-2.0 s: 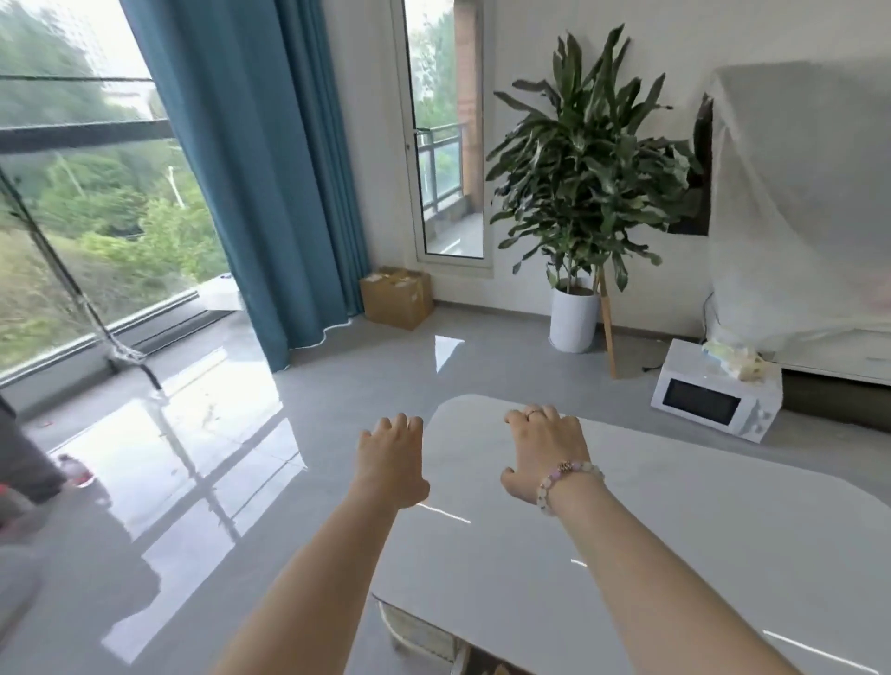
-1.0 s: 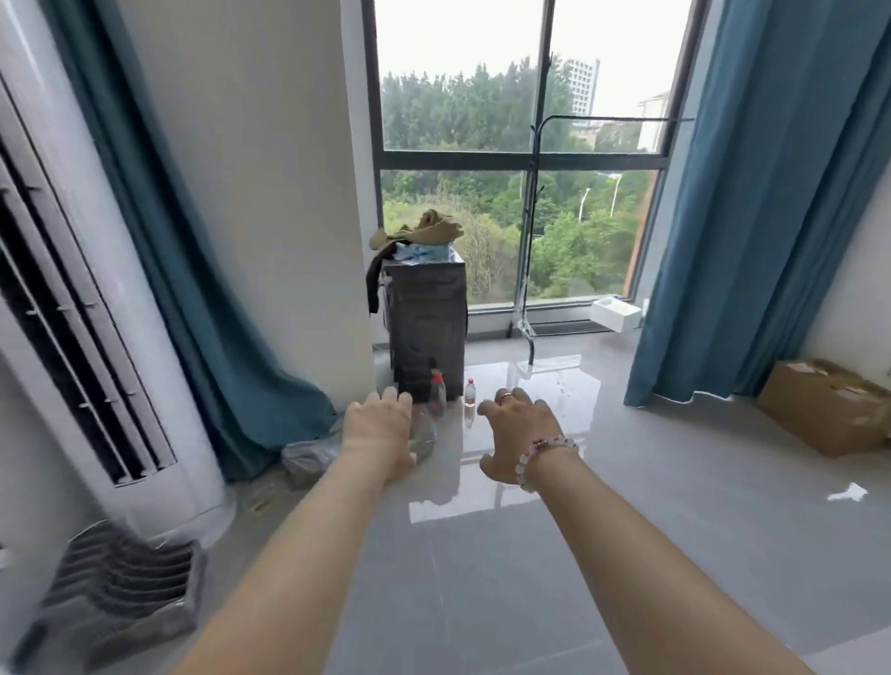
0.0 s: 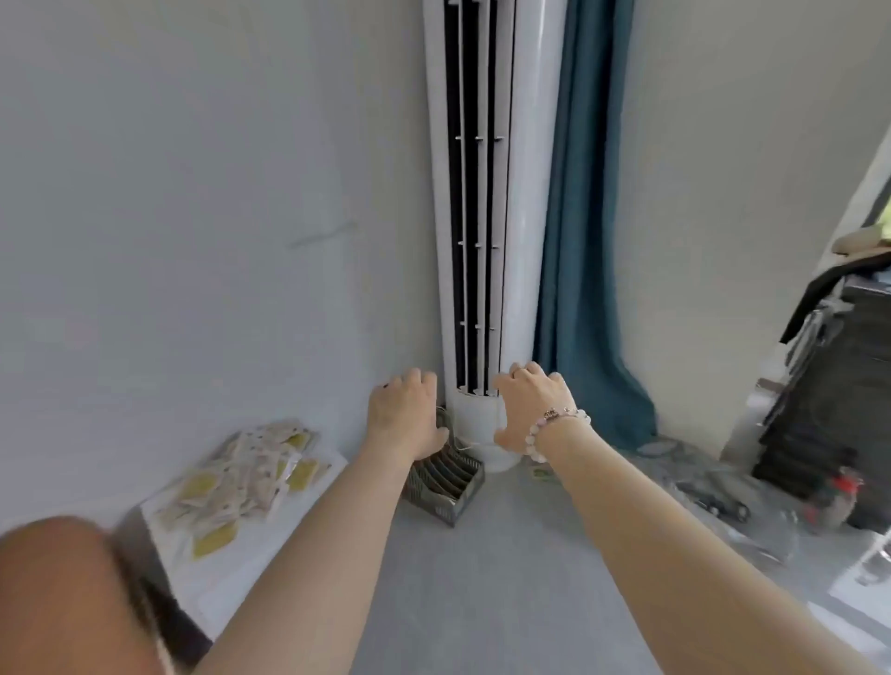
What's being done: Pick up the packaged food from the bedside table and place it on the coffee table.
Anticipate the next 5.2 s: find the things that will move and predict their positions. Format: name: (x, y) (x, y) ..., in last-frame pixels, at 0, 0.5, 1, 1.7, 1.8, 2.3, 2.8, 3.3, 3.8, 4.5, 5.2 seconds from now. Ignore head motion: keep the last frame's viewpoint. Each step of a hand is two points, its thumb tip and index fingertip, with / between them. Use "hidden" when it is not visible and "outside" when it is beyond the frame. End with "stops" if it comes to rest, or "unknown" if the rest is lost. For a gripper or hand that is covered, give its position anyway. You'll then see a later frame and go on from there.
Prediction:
bunch of yellow snack packets: (199, 487) (199, 487) (199, 487) (199, 487) (199, 487) (199, 487) (199, 487) (199, 489) (206, 491) (208, 477) (196, 441)
bunch of yellow snack packets: hidden hidden hidden (271, 425) (271, 425) (271, 425) (271, 425) (266, 432) (269, 434) (280, 427) (257, 395)
left hand: (450, 418)/(429, 381) (280, 405)/(261, 379) (192, 391)/(172, 373) (183, 388)/(172, 380) (194, 395)/(182, 388) (208, 472)/(190, 469) (238, 505)/(201, 482) (226, 505)/(200, 482) (212, 493)/(199, 484) (204, 477)/(201, 477) (187, 431)/(186, 433)
right hand: (493, 420)/(492, 378) (335, 392)/(327, 363) (252, 384)/(247, 362) (238, 376)/(236, 365) (247, 382)/(245, 373) (283, 434)/(284, 419) (256, 458)/(280, 430) (267, 447)/(275, 433) (279, 436)/(279, 434) (286, 423)/(289, 432) (266, 396)/(266, 405)

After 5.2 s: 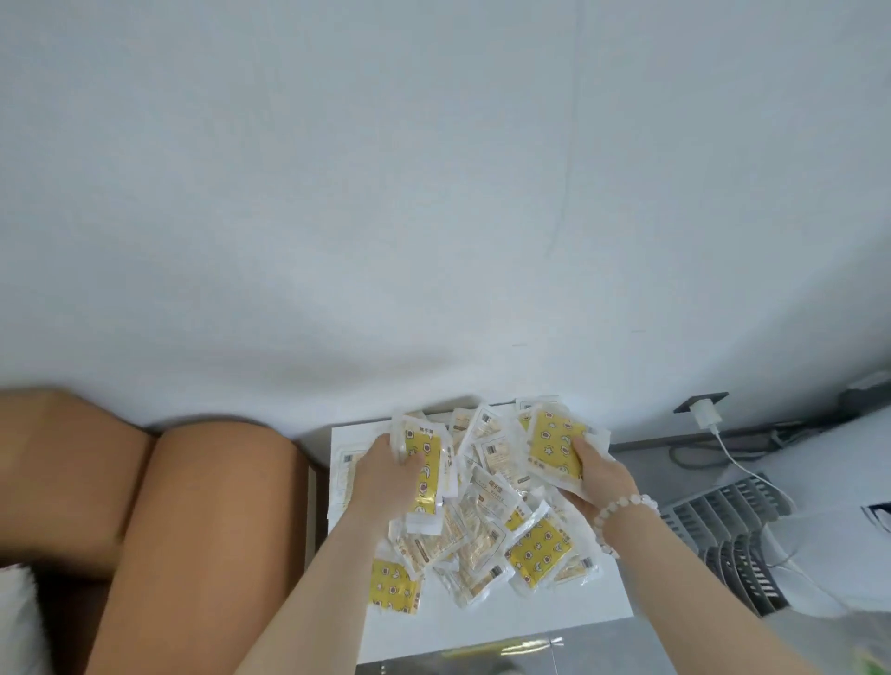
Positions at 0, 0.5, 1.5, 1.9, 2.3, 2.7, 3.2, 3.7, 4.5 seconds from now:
bunch of yellow snack packets: (423, 470) (514, 416) hidden hidden hidden hidden hidden hidden hidden
bunch of yellow snack packets: (557, 445) (646, 449) hidden hidden hidden hidden hidden hidden hidden
left hand: (415, 450)/(413, 453) (515, 392)/(509, 390) outside unknown
right hand: (567, 436)/(558, 458) (666, 437)/(647, 445) unknown

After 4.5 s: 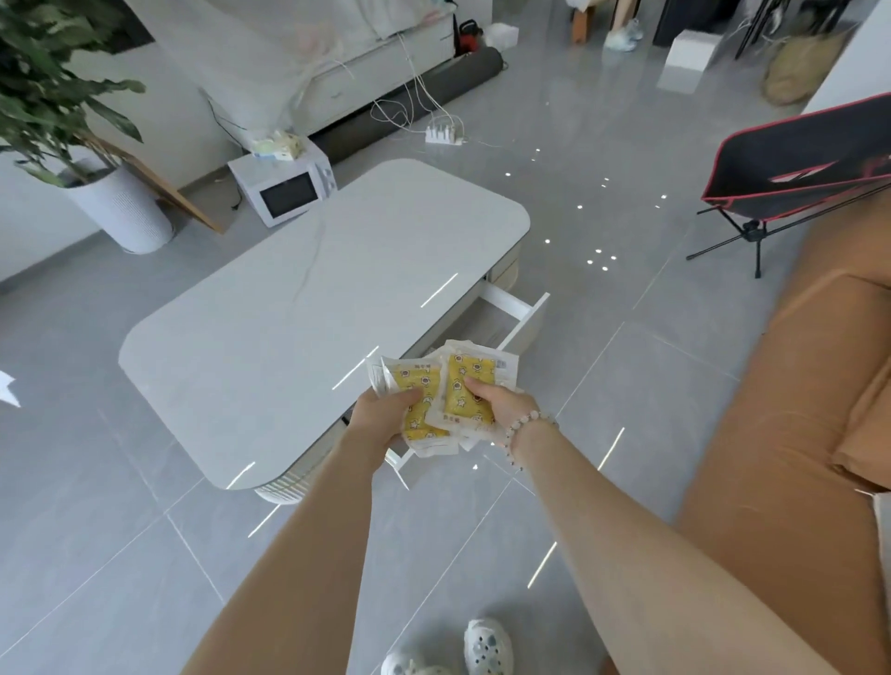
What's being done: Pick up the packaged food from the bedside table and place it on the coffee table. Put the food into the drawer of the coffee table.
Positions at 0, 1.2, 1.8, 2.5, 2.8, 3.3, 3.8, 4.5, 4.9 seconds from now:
bunch of yellow snack packets: (418, 401) (471, 271) (471, 282) (446, 355) (448, 366) (465, 356) (469, 353) (469, 353) hidden
bunch of yellow snack packets: (469, 387) (505, 275) (495, 289) (461, 347) (461, 357) (481, 351) (483, 347) (483, 347) hidden
left hand: (421, 393)/(416, 388) (475, 271)/(471, 273) (470, 287)/(466, 292) (446, 353)/(434, 371) (446, 364)/(434, 380) (460, 362)/(451, 369) (454, 363)/(441, 360) (417, 275)/(403, 270) (310, 219)/(278, 211)
right hand: (451, 380)/(462, 393) (494, 254)/(500, 284) (490, 277)/(492, 293) (456, 336)/(468, 345) (455, 347)/(463, 358) (478, 347)/(488, 342) (488, 349)/(491, 324) (465, 247)/(451, 249) (345, 173)/(320, 166)

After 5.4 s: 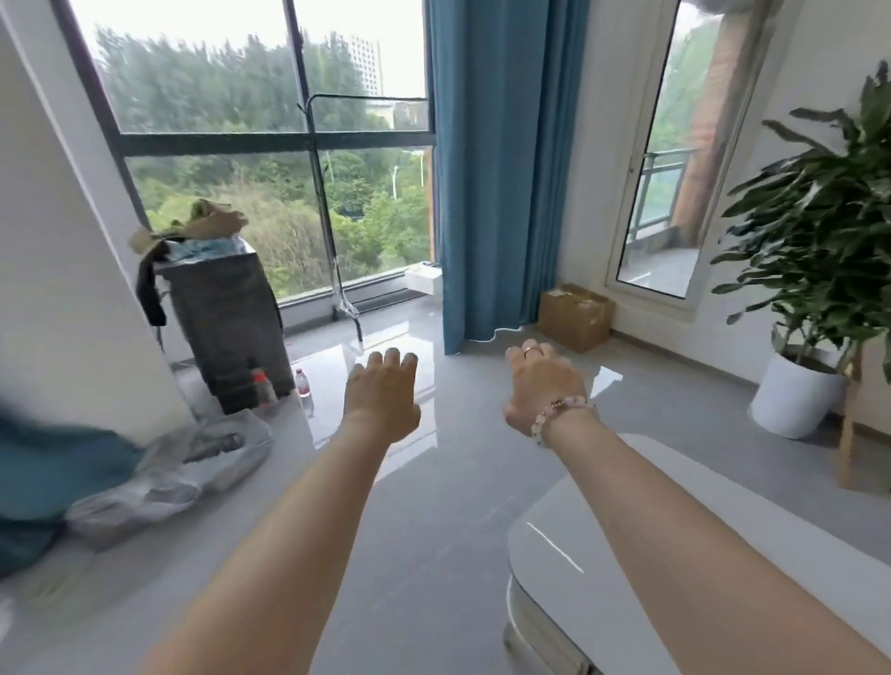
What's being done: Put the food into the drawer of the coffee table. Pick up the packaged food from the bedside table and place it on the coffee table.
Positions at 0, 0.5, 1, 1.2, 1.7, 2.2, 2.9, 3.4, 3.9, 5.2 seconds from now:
left hand: (419, 391)/(409, 356) (103, 399)/(76, 366) outside outside unknown
right hand: (506, 389)/(509, 348) (198, 384)/(199, 345) outside outside outside unknown

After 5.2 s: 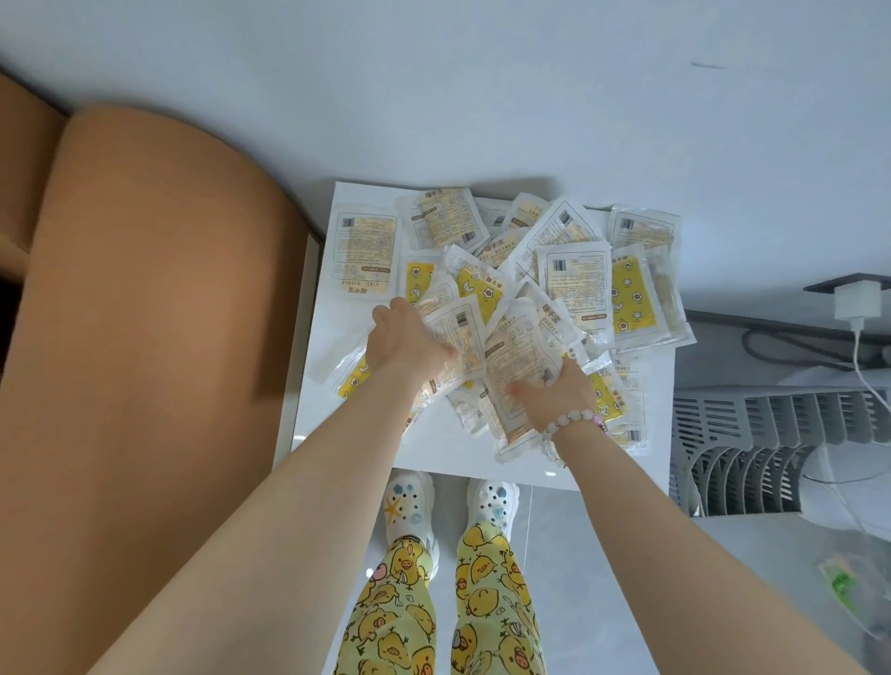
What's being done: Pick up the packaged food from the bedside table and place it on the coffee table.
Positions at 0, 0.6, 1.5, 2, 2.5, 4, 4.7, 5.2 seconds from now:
bunch of beige-printed snack packets: (448, 345) (494, 292) outside hidden hidden hidden hidden hidden
bunch of beige-printed snack packets: (521, 369) (608, 311) outside hidden hidden hidden hidden hidden
left hand: (459, 345)/(408, 312) (515, 282)/(454, 260) unknown
right hand: (507, 379)/(537, 371) (602, 329)/(616, 330) outside unknown

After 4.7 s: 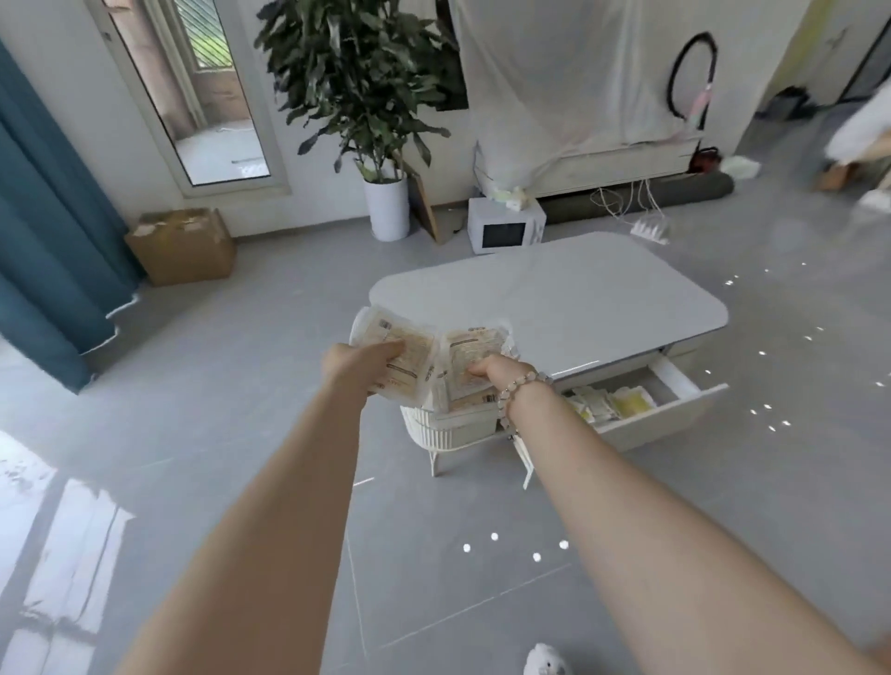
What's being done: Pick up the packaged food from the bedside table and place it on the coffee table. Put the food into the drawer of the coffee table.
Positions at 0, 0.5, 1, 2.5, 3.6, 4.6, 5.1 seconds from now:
bunch of beige-printed snack packets: (400, 356) (574, 296) (649, 286) (699, 244) (643, 347) (604, 391) (604, 393)
bunch of beige-printed snack packets: (473, 365) (620, 321) (688, 313) (729, 260) (664, 346) (621, 399) (625, 393)
left hand: (405, 341)/(382, 351) (578, 285)/(553, 293) (654, 277)/(629, 283) (696, 244)/(683, 249) (639, 357)/(628, 363) (602, 404)/(593, 404) (605, 404)/(588, 400)
right hand: (465, 369)/(478, 370) (618, 315)/(620, 321) (683, 305)/(681, 314) (724, 257)/(724, 270) (659, 346)/(665, 361) (619, 400)/(625, 402) (635, 396)/(641, 389)

